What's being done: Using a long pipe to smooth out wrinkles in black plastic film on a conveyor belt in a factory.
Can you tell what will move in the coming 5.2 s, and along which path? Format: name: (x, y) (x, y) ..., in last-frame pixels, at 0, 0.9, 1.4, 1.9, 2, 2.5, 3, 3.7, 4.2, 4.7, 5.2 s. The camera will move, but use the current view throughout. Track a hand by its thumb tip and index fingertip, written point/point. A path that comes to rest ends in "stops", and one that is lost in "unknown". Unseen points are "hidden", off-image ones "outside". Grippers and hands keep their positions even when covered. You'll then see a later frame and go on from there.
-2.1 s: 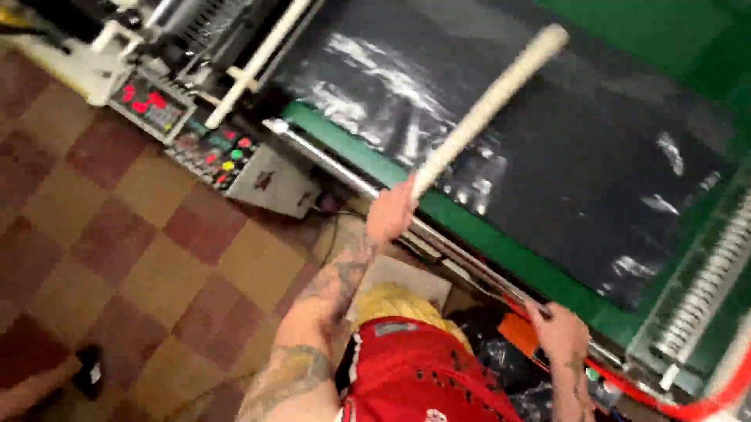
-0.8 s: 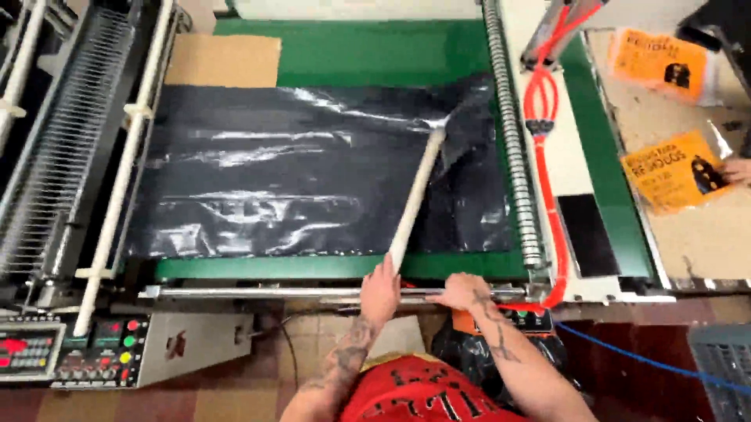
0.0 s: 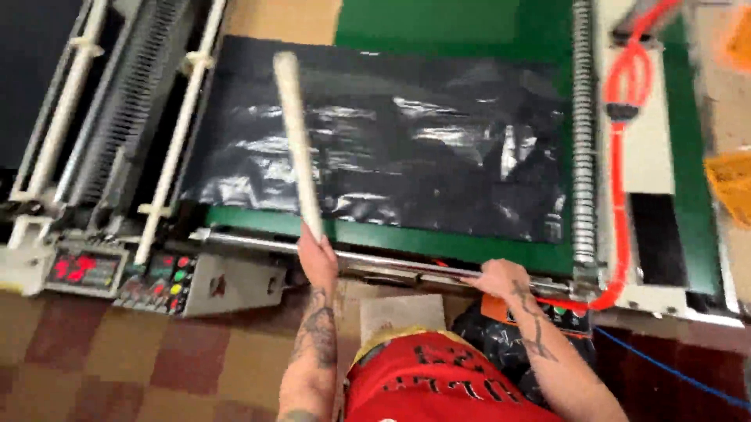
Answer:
long white pipe: (303, 176) (492, 220) (309, 180) (234, 201) (259, 198) (489, 204) (427, 190) (265, 195) (459, 193) (451, 197) (268, 243)
left hand: (324, 237)/(304, 225) (452, 268)/(451, 240) (319, 238)/(301, 226) (272, 231)/(246, 229) (289, 232)/(266, 226) (465, 260)/(459, 236) (396, 250)/(391, 226) (290, 232)/(269, 224) (440, 253)/(430, 231) (427, 252)/(420, 229) (304, 284)/(277, 278)
right hand: (462, 282)/(484, 284) (474, 280)/(488, 287) (463, 254)/(487, 237) (466, 252)/(485, 240) (465, 252)/(483, 240) (471, 252)/(483, 242) (476, 253)/(492, 235) (470, 255)/(486, 239) (475, 249)/(485, 241) (472, 248)/(488, 233) (477, 259)/(493, 277)

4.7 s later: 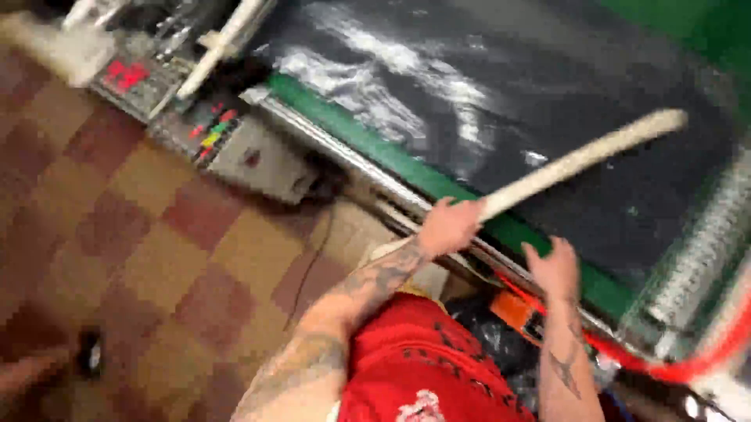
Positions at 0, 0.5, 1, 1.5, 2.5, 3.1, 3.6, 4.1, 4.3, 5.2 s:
long white pipe: (540, 179) (326, 133) (196, 236) (144, 186) (163, 147) (364, 78) (566, 195) (482, 128) (465, 122) (369, 88)
left hand: (480, 223)/(485, 197) (343, 193)/(319, 174) (218, 267)/(191, 251) (193, 284)/(167, 261) (193, 268)/(192, 242) (360, 142)/(342, 116) (501, 237)/(507, 205) (443, 189)/(439, 157) (432, 181)/(425, 151) (374, 144)/(353, 125)
right hand: (527, 243)/(551, 237) (529, 256)/(533, 282) (538, 254)/(552, 274) (311, 291)/(326, 268) (313, 257)/(332, 235) (469, 263)/(502, 269) (481, 264)/(498, 260) (518, 235)/(544, 227) (513, 237)/(543, 226) (519, 249)/(540, 240)

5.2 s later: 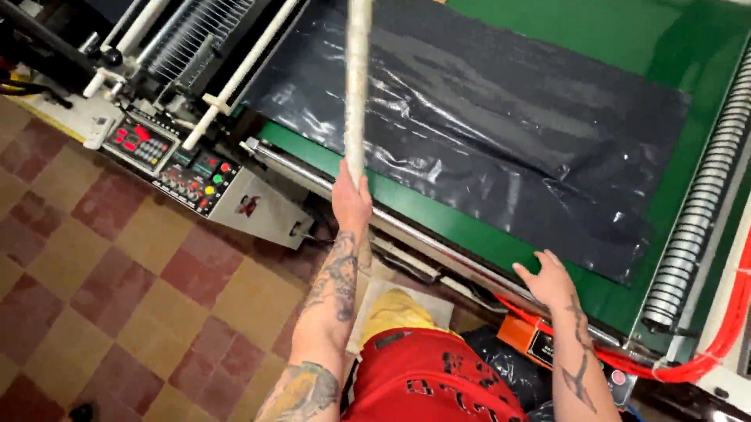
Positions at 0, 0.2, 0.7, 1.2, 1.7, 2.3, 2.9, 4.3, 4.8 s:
long white pipe: (356, 129) (306, 123) (509, 208) (472, 164) (321, 148) (402, 175) (522, 206) (534, 223) (529, 206)
left hand: (364, 178)/(343, 163) (340, 171)/(315, 161) (493, 253)/(484, 224) (434, 231)/(428, 203) (341, 173)/(317, 163) (404, 204)/(390, 182) (453, 251)/(459, 225) (506, 262)/(507, 233) (481, 252)/(478, 224)
right hand: (515, 267)/(536, 257) (514, 264)/(535, 254) (520, 264)/(535, 253) (529, 262)/(545, 255) (523, 263)/(540, 255) (520, 264)/(533, 252) (527, 262)/(545, 249) (530, 262)/(538, 259) (546, 252)/(547, 254)

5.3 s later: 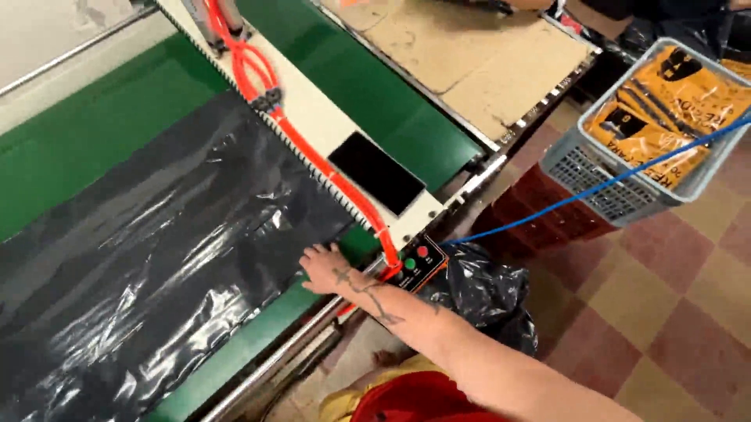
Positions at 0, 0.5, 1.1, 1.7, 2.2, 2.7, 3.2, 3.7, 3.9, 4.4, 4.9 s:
long white pipe: (175, 309) (59, 373) (266, 263) outside (115, 395) (264, 253) (71, 420) outside (96, 409) (276, 252) outside

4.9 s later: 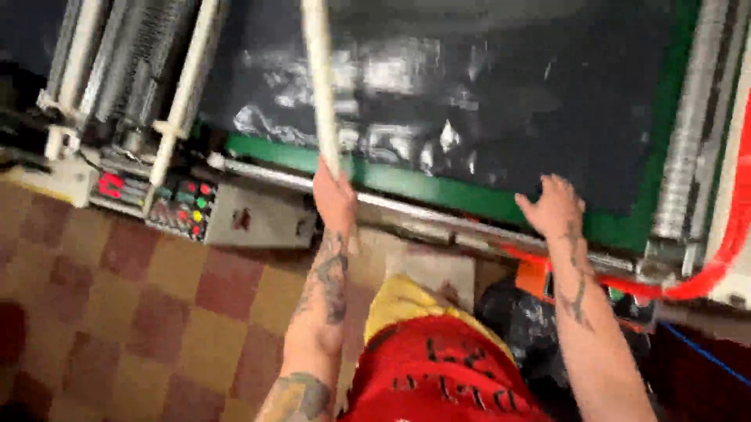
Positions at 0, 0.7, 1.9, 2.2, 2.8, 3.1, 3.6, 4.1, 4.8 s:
long white pipe: (326, 117) (353, 137) (282, 140) (280, 143) (537, 138) (474, 122) (294, 139) (330, 122) (527, 140)
left hand: (343, 173)/(321, 157) (361, 173)/(343, 155) (308, 162)/(285, 156) (304, 159)/(281, 155) (481, 208)/(480, 179) (442, 191)/(435, 166) (312, 161)/(291, 153) (344, 161)/(324, 149) (486, 205)/(481, 175)
right hand: (518, 196)/(542, 177) (520, 192)/(537, 177) (523, 193)/(543, 179) (521, 195)/(541, 179) (526, 191)/(542, 178) (530, 184)/(545, 170) (524, 190)/(550, 178) (527, 192)/(547, 179) (536, 181)/(560, 172)

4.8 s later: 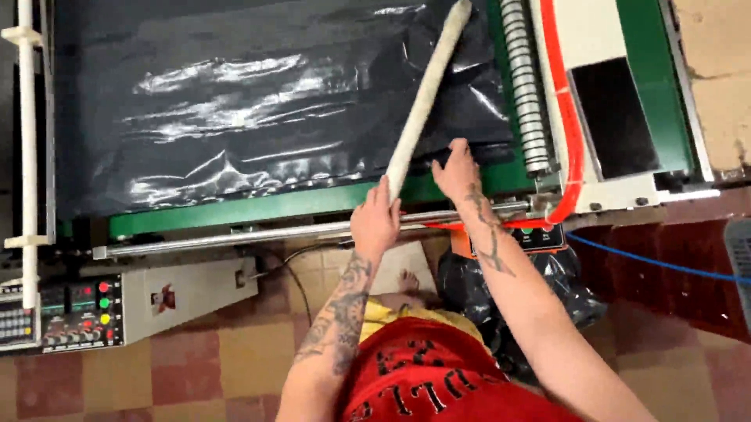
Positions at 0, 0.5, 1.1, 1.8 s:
long white pipe: (411, 131) (380, 130) (234, 249) (217, 233)
left hand: (400, 202)/(385, 177) (372, 202)/(357, 178) (274, 326)/(250, 308) (265, 303)/(238, 297)
right hand: (434, 163)/(451, 148) (433, 175)/(458, 157) (435, 200)/(461, 204) (420, 238)/(429, 220)

